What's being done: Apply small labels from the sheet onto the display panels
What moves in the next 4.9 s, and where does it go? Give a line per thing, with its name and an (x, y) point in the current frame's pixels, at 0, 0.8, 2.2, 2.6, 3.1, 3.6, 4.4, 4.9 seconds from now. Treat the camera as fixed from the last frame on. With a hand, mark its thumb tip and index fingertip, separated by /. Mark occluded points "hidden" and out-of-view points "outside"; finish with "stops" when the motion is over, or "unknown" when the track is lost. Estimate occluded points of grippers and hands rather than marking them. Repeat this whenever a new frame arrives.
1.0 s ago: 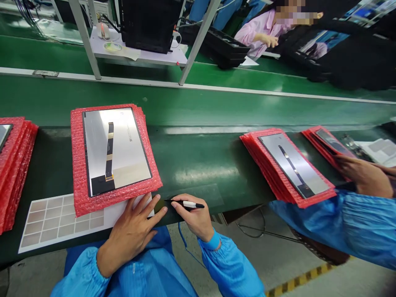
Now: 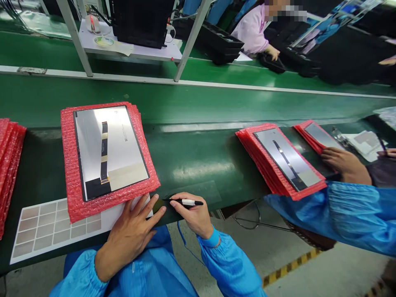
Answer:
black tweezers with white band: (186, 202) (184, 201) (184, 202) (185, 202) (204, 196) (146, 169) (132, 164) (132, 164)
small yellow tape label: (160, 204) (160, 204) (160, 204) (160, 204) (169, 199) (111, 183) (104, 180) (104, 180)
left hand: (157, 229)/(166, 207) (158, 230)/(166, 208) (159, 229)/(166, 207) (158, 229)/(166, 207) (154, 230)/(162, 215) (84, 216)/(94, 194) (80, 221)/(95, 192) (82, 220)/(95, 192)
right hand: (172, 200)/(170, 199) (171, 200)/(169, 198) (170, 200)/(169, 199) (171, 201)/(169, 199) (184, 195)/(188, 194) (127, 172)/(135, 171) (114, 169)/(125, 168) (115, 169)/(125, 168)

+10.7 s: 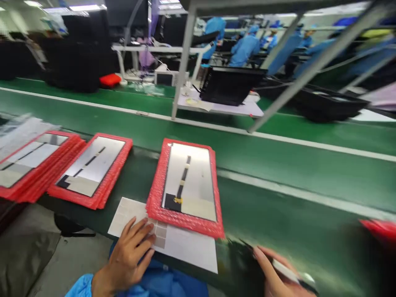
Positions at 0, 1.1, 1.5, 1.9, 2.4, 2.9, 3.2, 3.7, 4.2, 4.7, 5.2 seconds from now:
black tweezers with white band: hidden (224, 266) (214, 250) (213, 250) (213, 249) (213, 250) (213, 250) (214, 251) (215, 257) (215, 262) (261, 272)
small grey label: hidden hidden hidden hidden hidden hidden hidden hidden (188, 238) (184, 238) (207, 240)
left hand: (148, 247)/(157, 239) (183, 271)/(190, 244) (184, 272)/(192, 245) (185, 273)/(192, 245) (186, 273)/(192, 245) (185, 272)/(192, 245) (187, 272)/(192, 246) (187, 273)/(192, 246) (188, 277)/(192, 247) (187, 277)/(192, 247) (172, 273)/(182, 258)

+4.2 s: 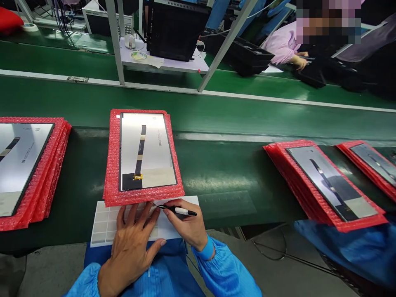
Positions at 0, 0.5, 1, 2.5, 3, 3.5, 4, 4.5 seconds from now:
black tweezers with white band: (178, 210) (178, 214) (210, 211) (172, 178) stops
small grey label: (155, 205) (150, 206) (167, 204) (138, 176) stops
left hand: (160, 233)/(160, 209) (159, 233)/(160, 209) (142, 243)/(148, 227) (119, 202)/(133, 178) (119, 206)/(135, 179) (118, 206)/(135, 181) stops
right hand: (166, 207)/(164, 207) (165, 210)/(164, 209) (189, 205)/(191, 204) (157, 175)/(160, 178) stops

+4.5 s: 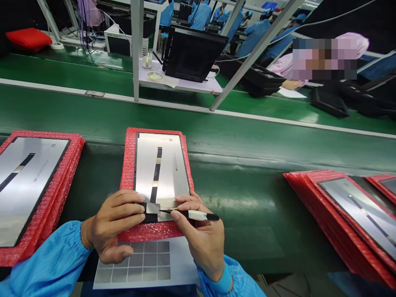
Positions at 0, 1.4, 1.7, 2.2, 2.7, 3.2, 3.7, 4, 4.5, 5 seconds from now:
left hand: (133, 253)/(148, 218) (136, 256)/(153, 218) (136, 256)/(153, 218) (142, 271)/(160, 219) (148, 266)/(162, 213) (138, 255)/(158, 222) (139, 252)/(155, 215) (139, 251)/(153, 216) (140, 250)/(158, 216) (137, 252)/(156, 223)
right hand: (173, 208)/(178, 212) (172, 208)/(175, 212) (172, 207)/(176, 212) (173, 208)/(176, 211) (181, 207)/(182, 208) (181, 207)/(182, 211) stops

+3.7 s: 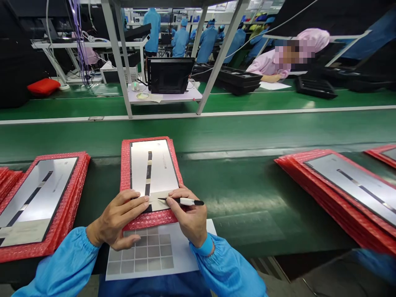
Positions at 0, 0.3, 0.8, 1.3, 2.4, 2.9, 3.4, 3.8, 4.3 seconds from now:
black tweezers with white band: (182, 200) (182, 201) (182, 202) (182, 201) (191, 180) (189, 181) (190, 182) (192, 179) (206, 167)
left hand: (138, 238)/(148, 204) (138, 237)/(146, 204) (141, 238)/(151, 206) (138, 240)/(150, 211) (127, 170)/(124, 176) (125, 169)/(124, 176) (126, 169)/(124, 176) (126, 170)/(123, 176) (125, 165)/(123, 174)
right hand: (170, 197)/(172, 199) (170, 198)/(172, 200) (169, 198)/(171, 200) (169, 199)/(171, 200) (175, 189)/(180, 188) (172, 193)/(178, 186) (178, 189)/(183, 192) (177, 192)/(178, 183) (196, 163)/(197, 168)

